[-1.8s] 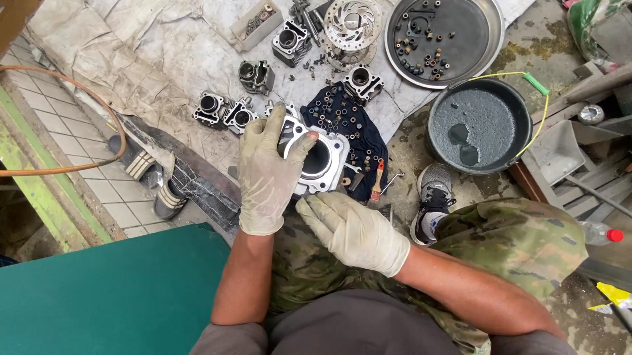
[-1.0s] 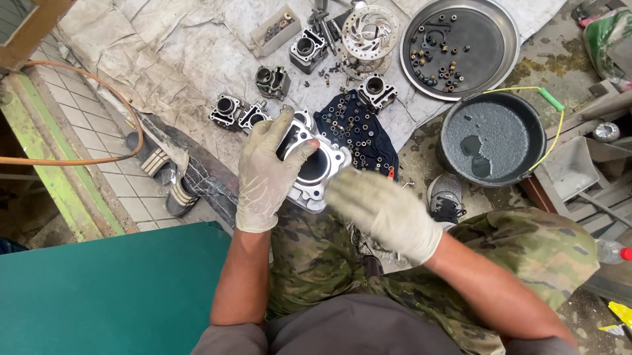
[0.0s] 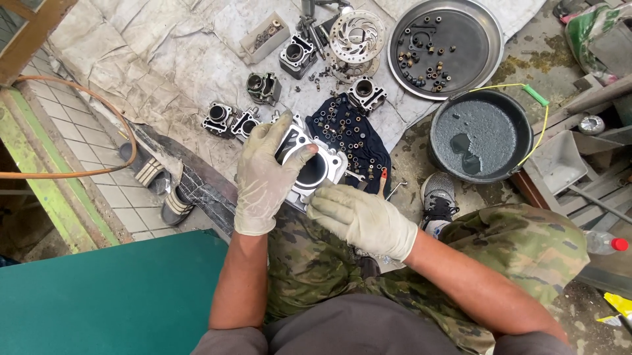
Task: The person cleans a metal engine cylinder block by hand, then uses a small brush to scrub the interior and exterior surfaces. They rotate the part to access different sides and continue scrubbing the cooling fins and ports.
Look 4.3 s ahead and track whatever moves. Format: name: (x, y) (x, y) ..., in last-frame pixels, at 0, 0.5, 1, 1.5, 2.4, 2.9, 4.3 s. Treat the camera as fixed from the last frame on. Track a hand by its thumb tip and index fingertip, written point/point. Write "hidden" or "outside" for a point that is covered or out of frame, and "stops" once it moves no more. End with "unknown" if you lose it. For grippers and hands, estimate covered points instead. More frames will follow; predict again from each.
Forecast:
silver finned engine cylinder block: (307, 168) (306, 168) (305, 168) (304, 177) (300, 192) (311, 189) (311, 190)
left hand: (317, 150)/(289, 115) (312, 148)/(284, 116) (312, 149)/(286, 115) (317, 168)/(304, 125) (313, 152)/(308, 140) (323, 151)/(326, 144) (325, 152)/(327, 145)
right hand: (327, 214)/(311, 208) (345, 191)/(330, 185) (355, 181)/(331, 180) (362, 168)/(345, 163) (344, 195)/(325, 193) (330, 233)/(311, 229) (329, 235)/(309, 232)

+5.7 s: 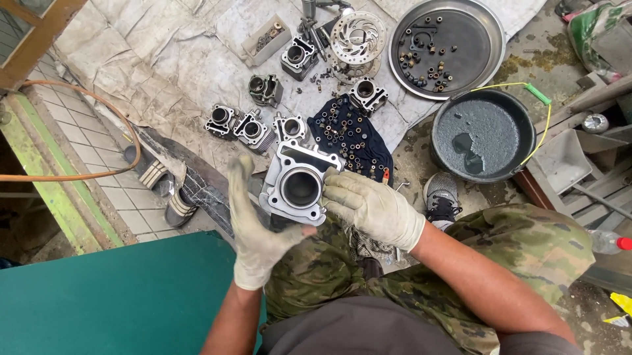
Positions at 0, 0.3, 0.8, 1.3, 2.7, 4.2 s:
left hand: (320, 230)/(238, 159) (323, 214)/(254, 182) (328, 208)/(257, 183) (331, 203)/(258, 180) (333, 207)/(264, 180) (327, 206)/(267, 179)
right hand: (343, 205)/(319, 198) (335, 217)/(314, 212) (337, 215)/(318, 212) (357, 186)/(344, 161) (336, 231)/(316, 220) (348, 209)/(324, 209)

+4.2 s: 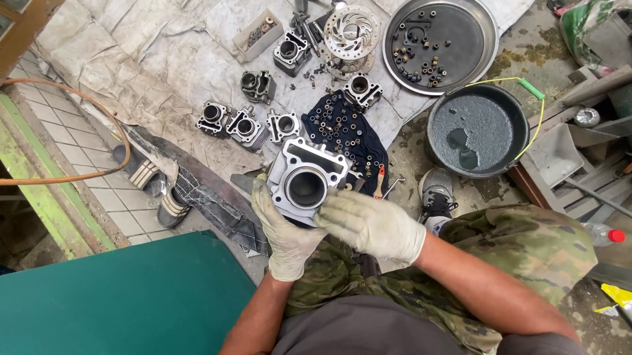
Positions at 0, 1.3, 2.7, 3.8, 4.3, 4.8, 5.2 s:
left hand: (325, 209)/(263, 182) (278, 192)/(263, 150) (273, 155)/(282, 147) (275, 157)/(285, 149) (283, 145)/(294, 143) (306, 201)/(254, 162) (297, 198)/(258, 163)
right hand: (346, 211)/(322, 211) (357, 217)/(326, 205) (346, 194)/(317, 190) (372, 168)/(345, 162) (367, 191)/(330, 179) (343, 207)/(319, 195) (336, 216)/(313, 207)

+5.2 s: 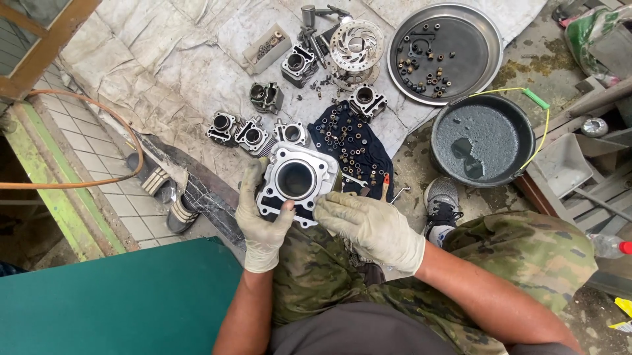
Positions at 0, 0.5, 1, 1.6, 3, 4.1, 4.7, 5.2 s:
left hand: (298, 202)/(262, 168) (285, 197)/(270, 168) (282, 194)/(272, 170) (285, 192)/(275, 168) (276, 150)/(277, 139) (322, 211)/(306, 145) (321, 210)/(307, 149) (321, 212)/(308, 151)
right hand: (336, 221)/(314, 211) (375, 165)/(342, 155) (335, 215)/(319, 205) (347, 195)/(326, 182) (337, 197)/(327, 187) (329, 194)/(324, 178) (336, 196)/(331, 168) (341, 190)/(325, 163)

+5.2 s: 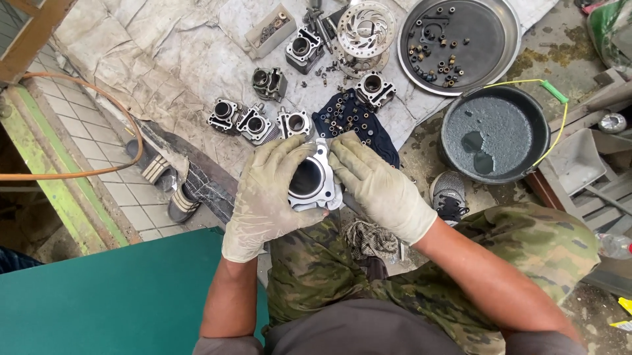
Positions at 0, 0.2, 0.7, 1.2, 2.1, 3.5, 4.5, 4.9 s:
left hand: (327, 213)/(315, 149) (328, 217)/(316, 152) (329, 216)/(318, 151) (331, 215)/(320, 150) (331, 216)/(319, 149) (333, 209)/(317, 148) (332, 210)/(313, 147) (336, 201)/(310, 145)
right hand: (347, 187)/(332, 159) (346, 188)/(326, 158) (341, 163)/(342, 144) (333, 159)/(346, 120) (336, 158)/(347, 105) (338, 174)/(344, 129) (331, 165)/(344, 118) (339, 177)/(349, 134)

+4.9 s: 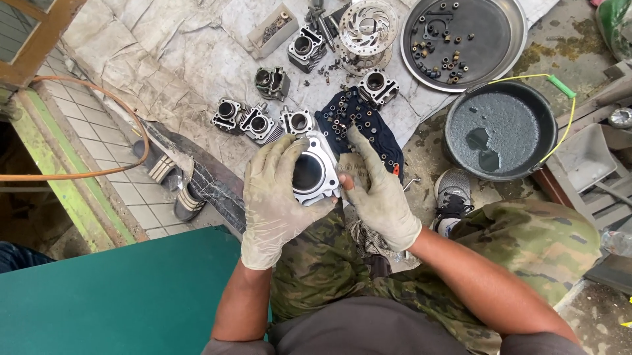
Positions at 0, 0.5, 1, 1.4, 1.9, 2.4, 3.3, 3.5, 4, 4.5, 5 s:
silver finned engine cylinder block: (310, 172) (311, 183) (278, 187) (264, 200) (270, 214) (272, 211) (281, 207) (280, 207) (277, 206) (279, 207) (271, 204)
paintbrush with orange-tipped wooden handle: (396, 171) (396, 171) (396, 171) (396, 171) (435, 175) (417, 181) (364, 200) (354, 203) (344, 208) (368, 162) (362, 184)
left hand: (336, 201)/(308, 145) (329, 226)/(316, 160) (299, 220)/(265, 165) (285, 237)/(243, 178) (294, 256)/(249, 192) (297, 252)/(256, 184) (309, 245)/(271, 174) (309, 245)/(271, 177) (307, 247)/(269, 176) (309, 247)/(269, 177) (284, 223)/(258, 175)
right hand: (338, 177)/(348, 134) (350, 142)/(352, 118) (411, 128)/(399, 122) (416, 189)/(423, 184) (419, 182)/(434, 188) (406, 179)/(412, 179) (340, 201)/(343, 206) (334, 198)/(325, 196) (335, 202)/(323, 207) (351, 155)/(343, 147) (351, 181)/(339, 182)

